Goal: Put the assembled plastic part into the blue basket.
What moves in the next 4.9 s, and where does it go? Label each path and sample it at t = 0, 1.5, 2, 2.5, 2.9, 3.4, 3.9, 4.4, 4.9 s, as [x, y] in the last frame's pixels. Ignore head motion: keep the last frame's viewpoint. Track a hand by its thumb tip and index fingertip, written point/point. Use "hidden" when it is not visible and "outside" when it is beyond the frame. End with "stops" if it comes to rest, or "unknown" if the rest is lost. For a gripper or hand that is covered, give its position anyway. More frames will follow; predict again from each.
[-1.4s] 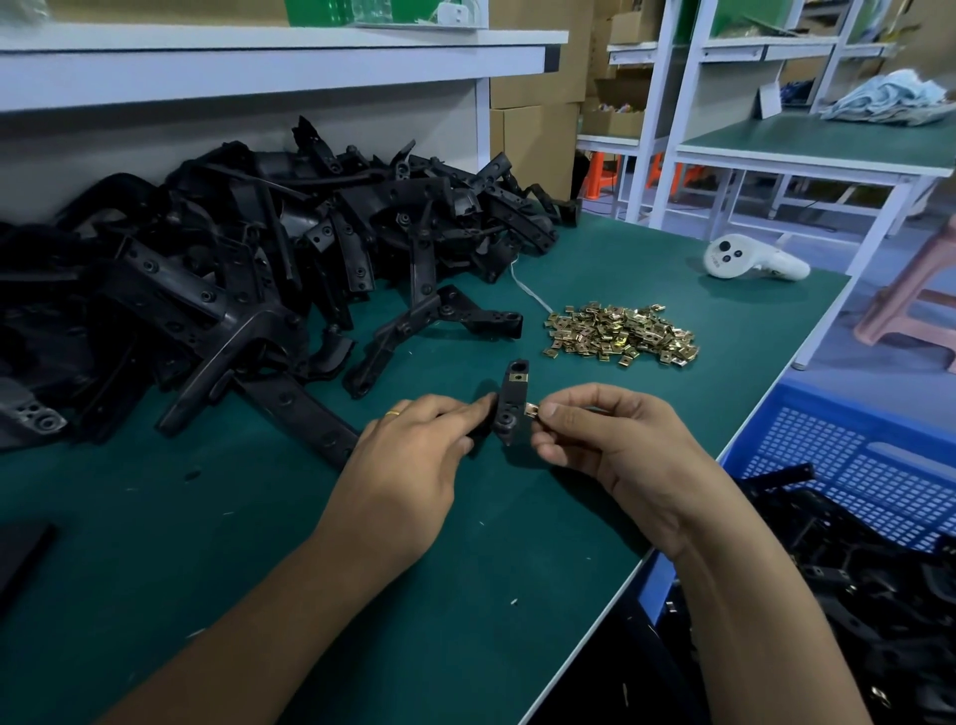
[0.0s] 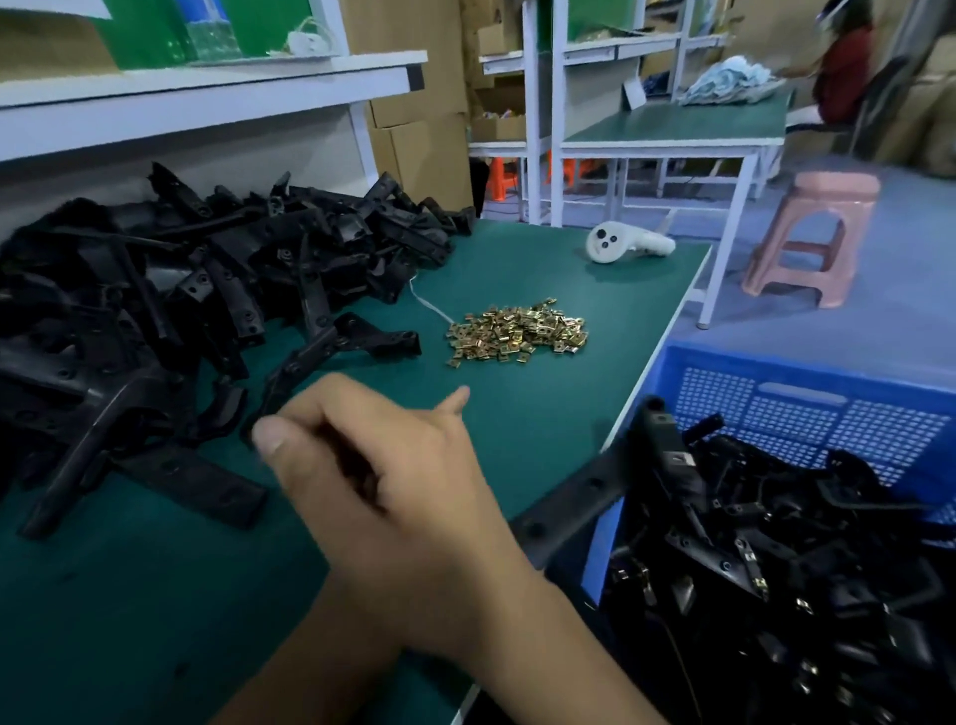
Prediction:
black plastic bracket: [187, 480] [365, 412] [418, 448] [406, 455] [406, 453] [385, 465] [404, 449] [408, 449] [423, 455]
brass clip fastener: hidden [529, 380] [499, 393] [465, 408] [433, 422] [424, 424] [438, 409] [434, 418] [447, 429]
left hand: [375, 696]/[394, 686] [330, 451]/[342, 410] [329, 490]/[383, 450] [418, 478]/[400, 438] [453, 493]/[406, 458] [436, 487]/[408, 451] [448, 496]/[413, 440] [439, 491]/[421, 436] [447, 509]/[438, 437]
right hand: [278, 424]/[288, 456] [528, 388]/[518, 369] [497, 399]/[516, 398] [429, 434]/[441, 427] [442, 427]/[436, 420] [435, 421]/[430, 434] [450, 407]/[445, 413] [447, 418]/[446, 425] [454, 424]/[421, 393]

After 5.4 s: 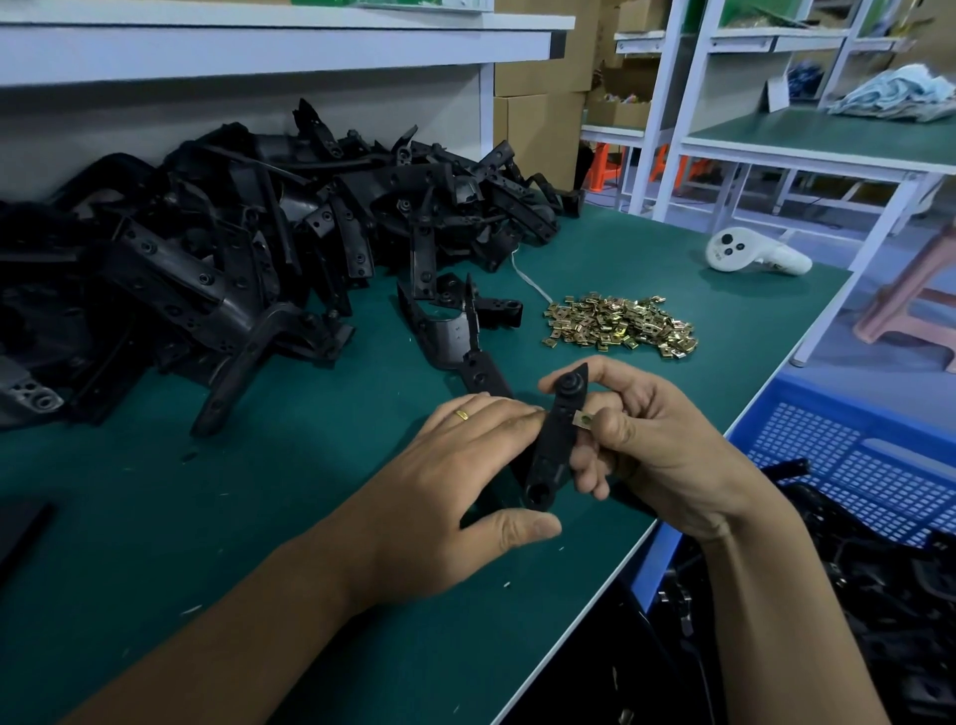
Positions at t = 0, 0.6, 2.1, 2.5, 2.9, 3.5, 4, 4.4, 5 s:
black plastic bracket: [553, 441] [549, 441] [508, 415] [508, 411] [494, 402] [491, 383] [492, 383] [493, 383] [479, 387]
brass clip fastener: [581, 420] [579, 415] [513, 388] [512, 386] [500, 374] [492, 356] [493, 356] [495, 357] [478, 365]
brass clip fastener: hidden hidden hidden [566, 384] [568, 372] [534, 388] [526, 395] [522, 399] [502, 403]
left hand: [558, 502]/[557, 418] [558, 498]/[559, 425] [545, 449]/[507, 408] [541, 445]/[502, 397] [536, 446]/[489, 392] [522, 437]/[471, 375] [520, 439]/[469, 373] [523, 441]/[472, 371] [505, 439]/[454, 400]
right hand: [591, 421]/[539, 388] [592, 406]/[546, 387] [633, 371]/[631, 335] [569, 383]/[576, 384] [574, 377]/[562, 345] [541, 392]/[546, 384] [540, 392]/[533, 390] [527, 381]/[529, 410] [509, 383]/[530, 437]

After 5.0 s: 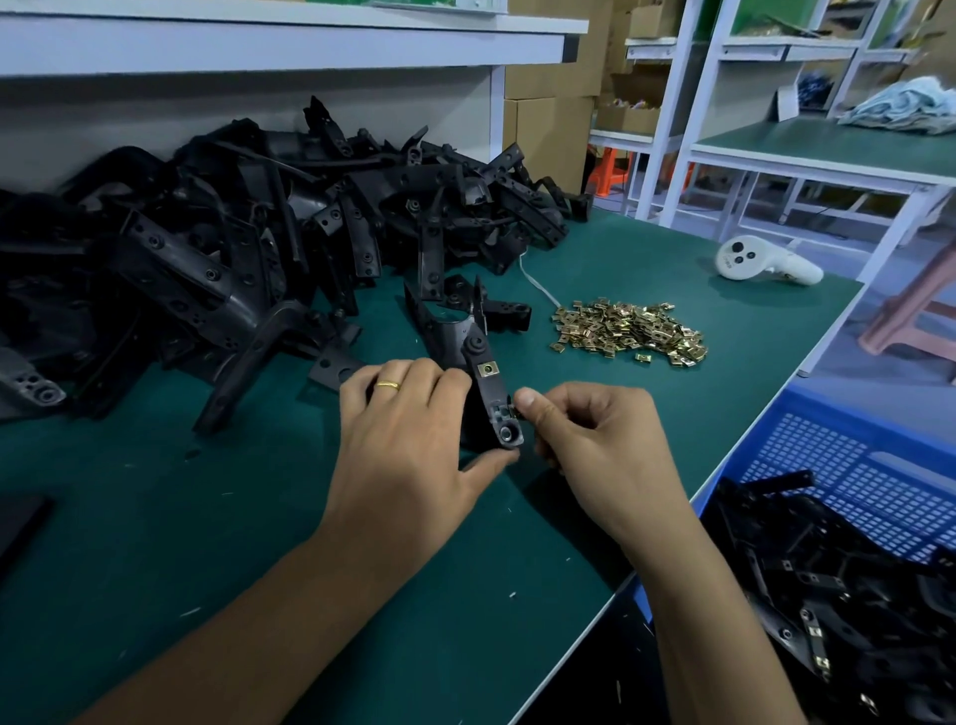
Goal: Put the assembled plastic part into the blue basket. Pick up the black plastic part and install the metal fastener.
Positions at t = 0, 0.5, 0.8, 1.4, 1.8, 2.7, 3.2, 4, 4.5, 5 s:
black plastic bracket: [487, 392] [485, 385] [558, 402] [831, 456] hidden hidden hidden hidden hidden hidden
black plastic bracket: [441, 330] [441, 330] [441, 330] [441, 330] [441, 330] [451, 425] [473, 420] [494, 421] [502, 420] [508, 426]
brass clip fastener: [511, 408] [496, 404] [563, 412] hidden hidden hidden hidden hidden hidden hidden
brass clip fastener: hidden hidden hidden hidden hidden hidden [605, 395] [547, 385] [531, 393] [533, 398]
left hand: [513, 446]/[461, 404] [514, 441]/[463, 391] [549, 458]/[507, 380] [478, 401]/[466, 383] [488, 402]/[476, 338] [419, 442]/[430, 401] [442, 452]/[477, 367] [472, 420]/[489, 348] [473, 425]/[493, 353] [474, 431]/[504, 359]
right hand: [519, 388]/[538, 443] [536, 384]/[515, 425] [555, 362]/[564, 406] [662, 395]/[669, 368] [628, 385]/[612, 369] [603, 381]/[608, 335] [594, 397]/[580, 390] [558, 385]/[535, 373] [540, 399]/[535, 401] [542, 405]/[539, 393]

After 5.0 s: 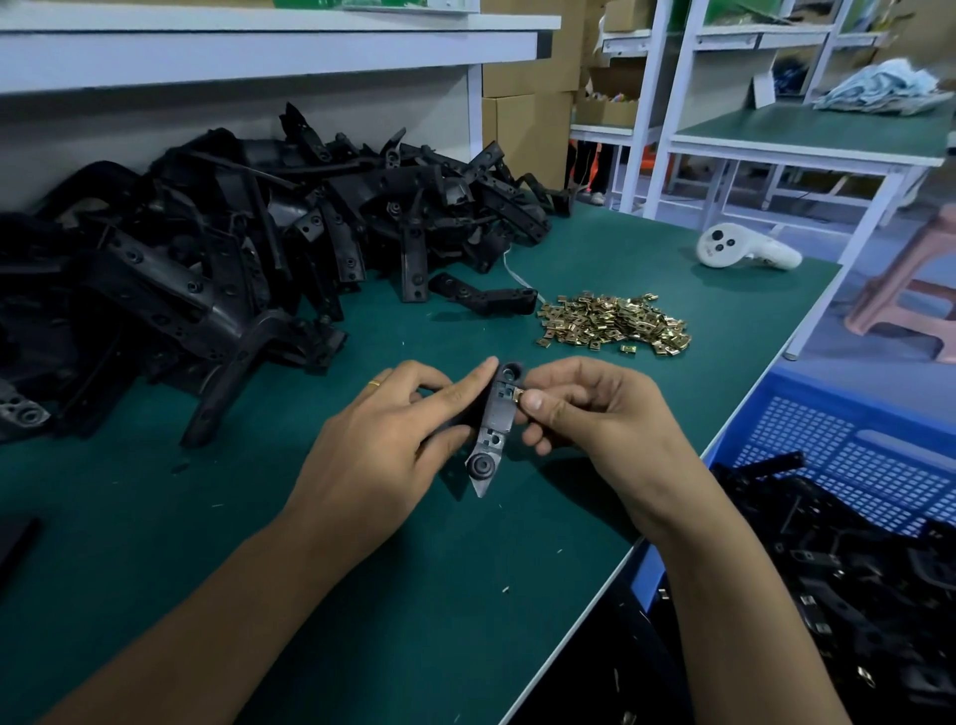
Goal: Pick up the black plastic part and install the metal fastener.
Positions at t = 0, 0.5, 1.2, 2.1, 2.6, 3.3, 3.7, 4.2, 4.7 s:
black plastic bracket: [494, 423] [500, 447] [480, 415] [476, 404] [460, 380] [461, 383] [466, 390] [471, 387] [602, 343]
brass clip fastener: [518, 395] [527, 417] [494, 388] [489, 376] [468, 348] [468, 350] [473, 356] [490, 352] hidden
brass clip fastener: hidden hidden hidden hidden [504, 390] [483, 401] [478, 408] [465, 401] hidden
left hand: [461, 430]/[488, 357] [475, 450]/[513, 387] [451, 423]/[469, 363] [447, 413]/[458, 349] [434, 397]/[438, 327] [431, 392]/[433, 328] [433, 399]/[442, 335] [425, 421]/[464, 352] [380, 356]/[375, 326]
right hand: [527, 401]/[524, 389] [539, 424]/[542, 389] [620, 362]/[625, 343] [582, 386]/[582, 386] [519, 389]/[495, 396] [487, 393]/[482, 421] [487, 402]/[488, 436] [466, 397]/[488, 411] [654, 337]/[649, 350]

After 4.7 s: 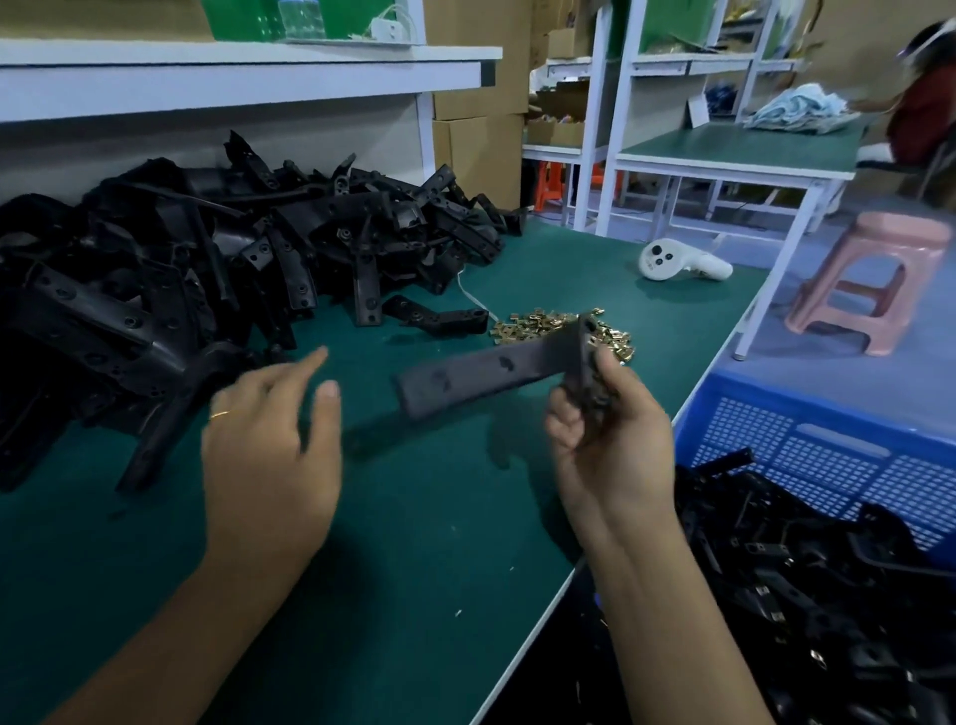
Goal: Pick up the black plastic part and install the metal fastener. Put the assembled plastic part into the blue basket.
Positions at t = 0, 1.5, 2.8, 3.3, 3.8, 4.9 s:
black plastic bracket: [187, 389] [421, 421] [451, 424] [459, 424] [456, 419] [436, 431]
brass clip fastener: hidden [535, 405] [491, 381] [485, 400] [480, 395] [440, 402]
left hand: [324, 387]/[320, 355] [353, 424]/[356, 403] [487, 481]/[447, 417] [472, 487]/[437, 411] [471, 483]/[434, 410] [472, 468]/[431, 414]
right hand: [589, 354]/[584, 367] [527, 412]/[517, 389] [505, 382]/[498, 379] [495, 385]/[488, 406] [493, 382]/[485, 404] [586, 380]/[570, 384]

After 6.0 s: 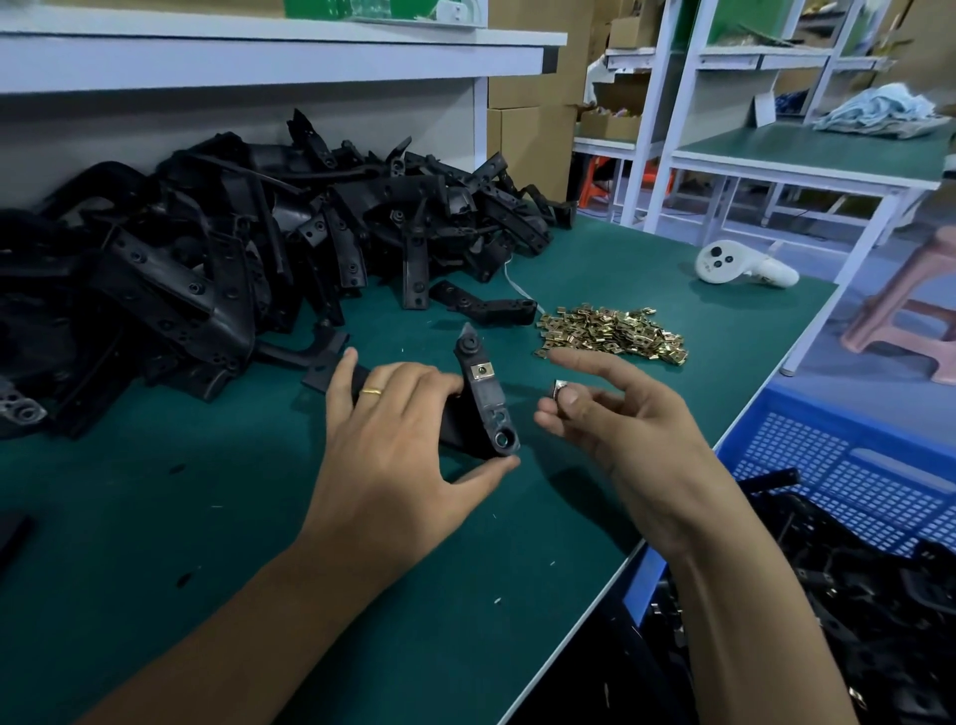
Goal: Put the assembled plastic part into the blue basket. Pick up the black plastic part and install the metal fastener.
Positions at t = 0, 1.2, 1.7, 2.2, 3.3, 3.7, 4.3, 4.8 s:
black plastic bracket: [482, 396] [488, 400] [487, 399] [500, 410] [880, 358] hidden hidden hidden
black plastic bracket: [484, 308] [484, 308] [484, 308] [484, 308] [484, 308] [484, 308] [495, 314] [463, 402]
brass clip fastener: [482, 371] [488, 374] [487, 373] [500, 382] hidden hidden hidden hidden
brass clip fastener: [560, 389] [519, 407] [513, 418] [517, 437] hidden hidden hidden hidden
left hand: [518, 458]/[466, 397] [515, 460]/[471, 396] [512, 459]/[466, 397] [521, 470]/[477, 397] [476, 410]/[456, 342] [449, 404]/[435, 375] [490, 332]/[503, 305] [469, 422]/[459, 400]
right hand: [563, 395]/[552, 368] [525, 392]/[518, 403] [520, 404]/[524, 411] [519, 421]/[527, 398] [702, 370]/[670, 347] [611, 383]/[598, 387] [593, 386]/[598, 377] [574, 395]/[584, 342]

